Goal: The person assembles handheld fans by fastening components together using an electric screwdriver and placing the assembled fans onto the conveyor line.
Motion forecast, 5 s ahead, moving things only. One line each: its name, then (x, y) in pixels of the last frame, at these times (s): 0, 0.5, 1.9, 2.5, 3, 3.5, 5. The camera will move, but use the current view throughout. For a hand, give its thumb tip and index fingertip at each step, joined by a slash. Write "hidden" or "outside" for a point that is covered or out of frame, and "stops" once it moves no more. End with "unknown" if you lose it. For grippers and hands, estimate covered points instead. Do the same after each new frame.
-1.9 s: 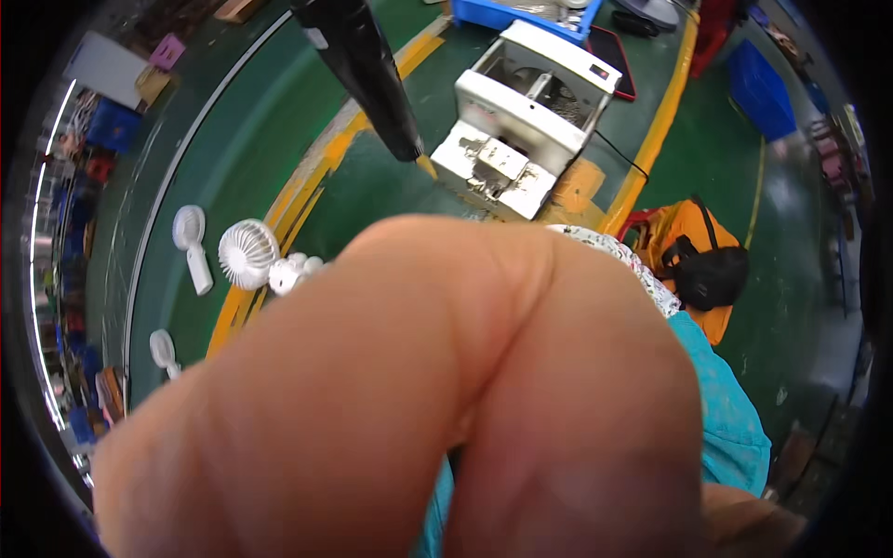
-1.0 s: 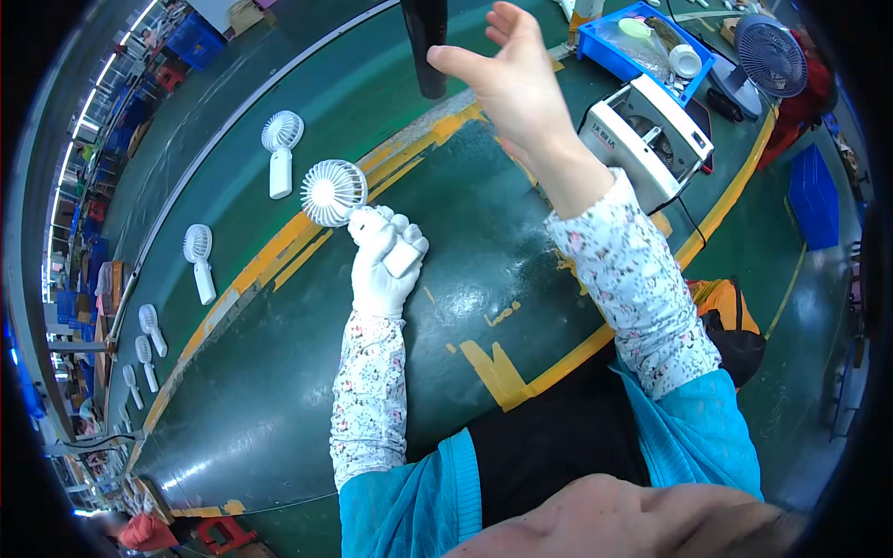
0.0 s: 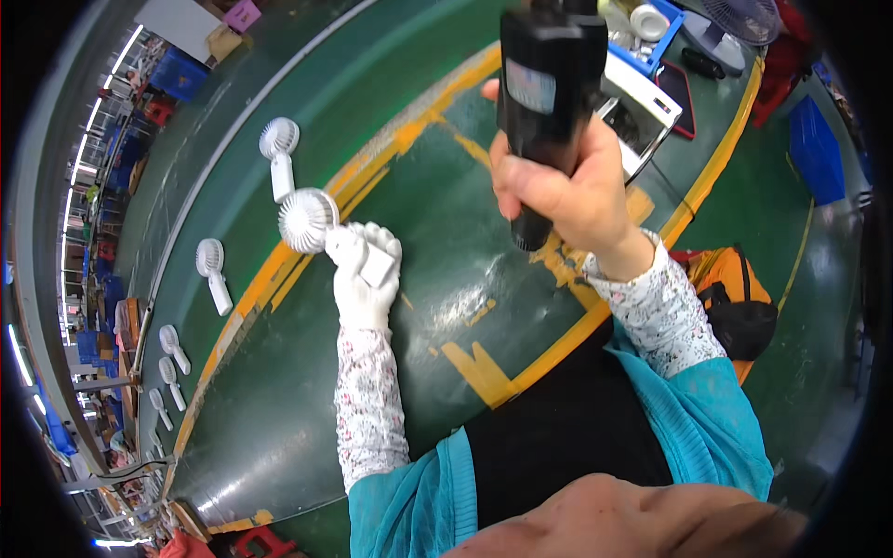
black electric screwdriver: (548, 112) (598, 69) (535, 161) (557, 101) (528, 154) (574, 139) (573, 74)
white handheld fan: (332, 237) (490, 212) (495, 229) (492, 234) (487, 242) (499, 221) (487, 210)
left hand: (358, 242)/(358, 228) (517, 252)/(508, 236) (528, 259)/(535, 251) (536, 255)/(536, 247) (550, 284)/(554, 265) (520, 261)/(522, 249) (522, 251)/(512, 241)
right hand: (501, 177)/(492, 106) (516, 121)/(548, 96) (485, 220)/(481, 159) (504, 145)/(519, 99) (488, 190)/(498, 143) (589, 163)/(488, 139) (594, 121)/(527, 80)

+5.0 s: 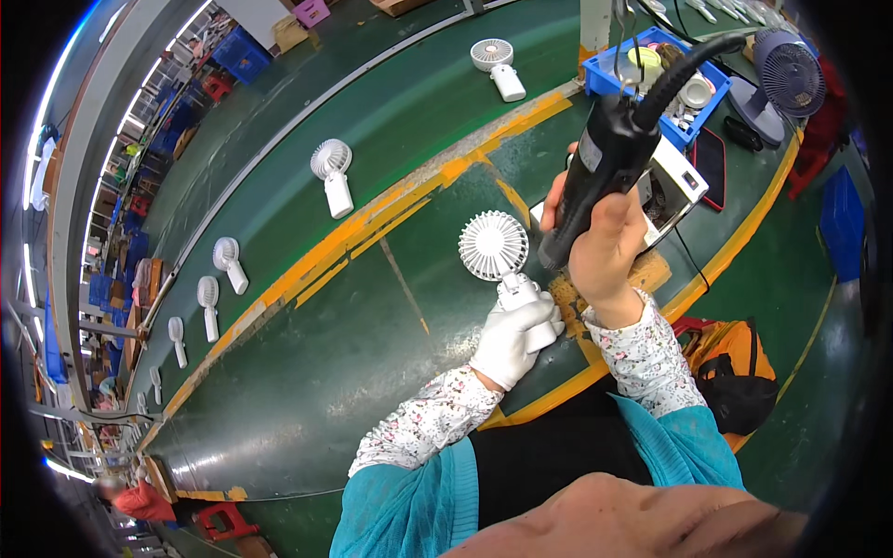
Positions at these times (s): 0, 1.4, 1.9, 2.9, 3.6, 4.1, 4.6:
black electric screwdriver: (597, 174) (601, 152) (567, 198) (602, 201) (520, 216) (593, 140) (571, 179)
white handheld fan: (509, 278) (527, 270) (513, 274) (516, 208) (503, 54) stops
white handheld fan: (333, 176) (333, 176) (333, 176) (333, 176) (415, 127) (491, 234) (505, 254)
left hand: (549, 305)/(542, 293) (539, 295)/(540, 285) (551, 300)/(557, 287) (518, 267)/(519, 263) (411, 153)/(407, 148) (492, 288)/(498, 267) (533, 294)/(532, 287)
right hand: (623, 205)/(574, 148) (607, 185)/(580, 147) (599, 238)/(536, 173) (644, 229)/(551, 173) (558, 249)/(499, 222) (597, 165)/(575, 130) (598, 214)/(537, 157)

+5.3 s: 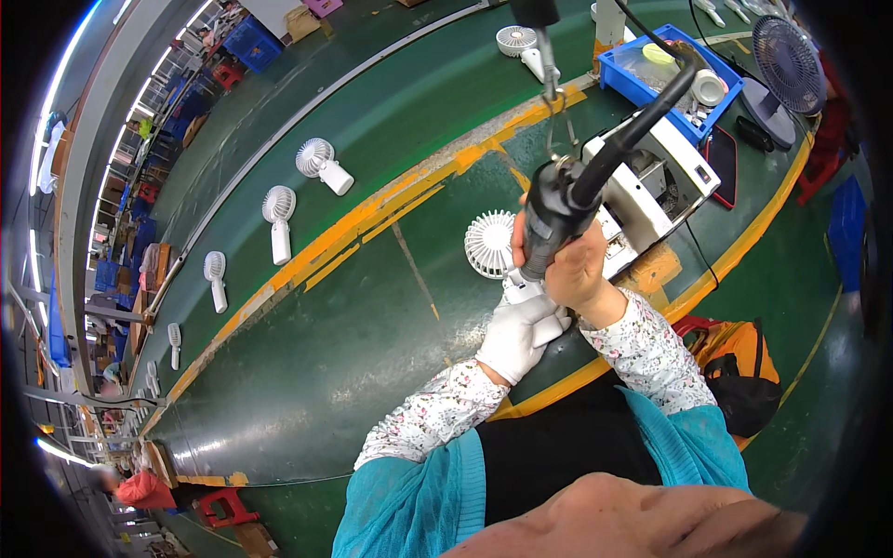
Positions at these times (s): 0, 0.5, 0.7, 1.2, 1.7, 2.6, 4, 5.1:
black electric screwdriver: (555, 212) (613, 151) (589, 175) (549, 212) (579, 210) (528, 220) (544, 219) (541, 219)
white handheld fan: (511, 276) (519, 273) (511, 278) (498, 286) (488, 287) (518, 50) stops
white handheld fan: (324, 165) (324, 165) (324, 165) (324, 165) (324, 165) (385, 139) (480, 306) (484, 306)
left hand: (556, 301)/(556, 289) (539, 286)/(550, 281) (551, 292)/(562, 286) (567, 332)/(569, 311) (541, 294)/(548, 289) (385, 169)/(388, 152) (556, 324)/(558, 314) (549, 312)/(556, 299)
right hand: (580, 257)/(526, 195) (626, 186)/(591, 145) (612, 212)/(559, 154) (574, 254)/(522, 191) (618, 231)/(536, 179) (558, 254)/(505, 214) (564, 259)/(514, 207) (566, 270)/(516, 193)

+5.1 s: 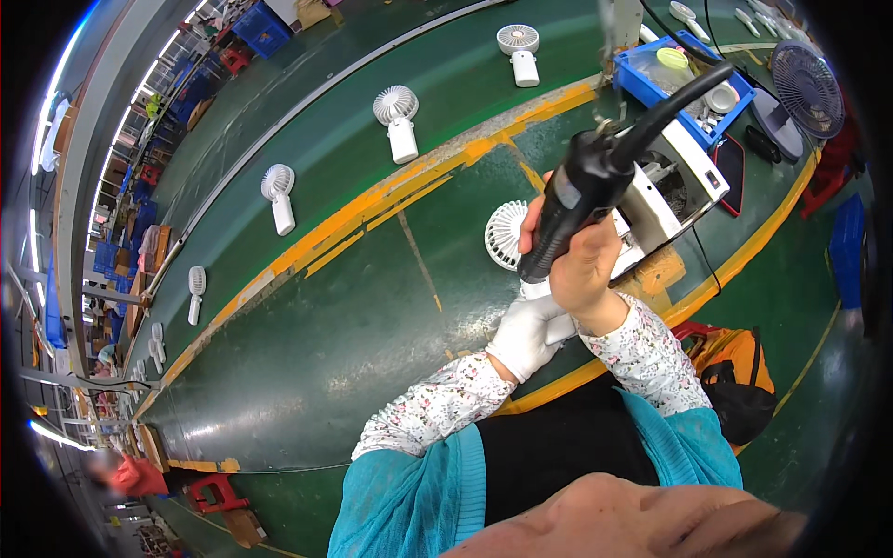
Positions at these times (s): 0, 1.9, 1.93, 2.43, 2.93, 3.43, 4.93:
black electric screwdriver: (576, 195) (615, 177) (613, 180) (567, 206) (607, 155) (584, 205) (544, 242)
white handheld fan: (526, 271) (515, 61) stops
white handheld fan: (398, 121) (531, 273) (528, 275) (515, 288) (513, 293) (508, 299) (497, 310)
left hand: (563, 300)/(569, 288) (555, 298)/(555, 290) (557, 298)/(557, 290) (564, 324)/(567, 306) (555, 299)/(549, 293) (554, 309)/(551, 305) (557, 336)/(560, 322)
right hand: (603, 241)/(548, 173) (634, 203)/(588, 154) (633, 214)/(585, 155) (577, 251)/(544, 201) (598, 202)/(600, 142) (601, 251)/(554, 194) (554, 288)/(525, 215)

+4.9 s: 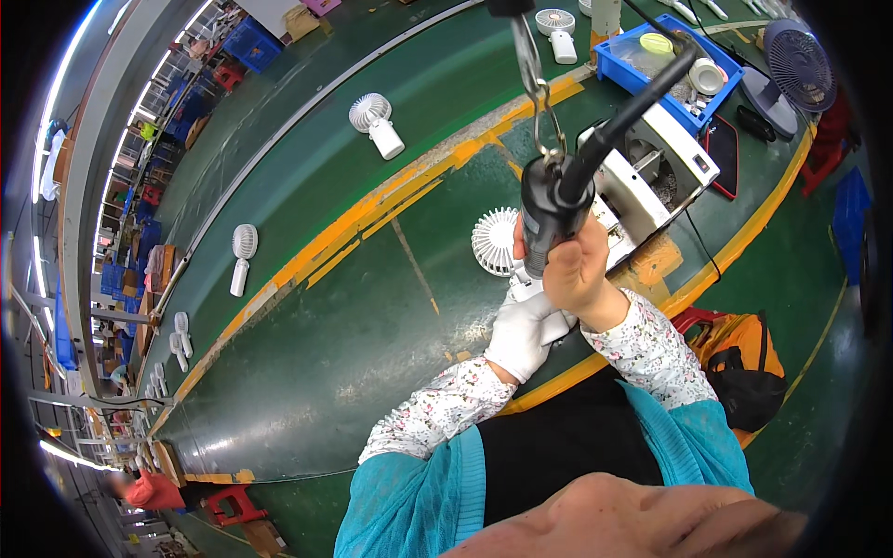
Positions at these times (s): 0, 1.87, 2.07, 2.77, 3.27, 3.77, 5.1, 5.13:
black electric screwdriver: (553, 209) (614, 181) (560, 200) (624, 158) (585, 179) (555, 196) (557, 205) (551, 207)
white handheld fan: (516, 273) (489, 191) (482, 81) (519, 46) stops
white handheld fan: (375, 124) (375, 124) (375, 124) (478, 170) (513, 266) (511, 275) (523, 277) (523, 278)
left hand: (565, 315)/(568, 301) (519, 218)/(515, 198) (503, 112)/(480, 87) (474, 223)/(480, 193) (554, 300)/(548, 281) (560, 314)/(563, 301) (561, 314)/(566, 297) (565, 320)/(568, 300)
right hand: (568, 247)/(532, 190) (660, 209)/(570, 153) (600, 230)/(534, 198) (613, 205)/(598, 139) (606, 215)/(553, 157) (569, 237)/(529, 197) (575, 246)/(523, 193) (570, 248)/(520, 201)

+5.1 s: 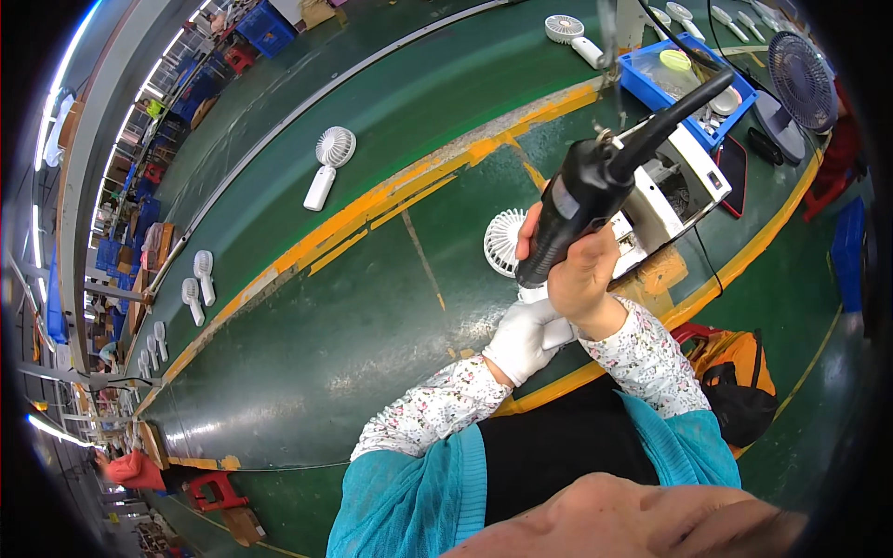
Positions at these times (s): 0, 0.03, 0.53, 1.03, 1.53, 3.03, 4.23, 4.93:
black electric screwdriver: (576, 206) (569, 207) (561, 214) (596, 191) (568, 199) (571, 200) (574, 200) (628, 189)
white handheld fan: (526, 276) (526, 277) (522, 278) (518, 62) stops
white handheld fan: (329, 165) (329, 165) (329, 165) (329, 165) (396, 125) (530, 267) (535, 274) (453, 145)
left hand: (562, 315)/(567, 299) (564, 322)/(568, 302) (573, 331)/(581, 316) (412, 153)/(386, 141) (389, 161)/(393, 144) (565, 298)/(563, 285) (580, 327)/(586, 316) (481, 164)/(472, 165)
right hand: (594, 249)/(541, 191) (588, 250)/(536, 198) (593, 252)/(530, 199) (627, 232)/(563, 171) (591, 229)/(541, 189) (606, 239)/(539, 189) (595, 231)/(546, 193) (668, 213)/(601, 156)

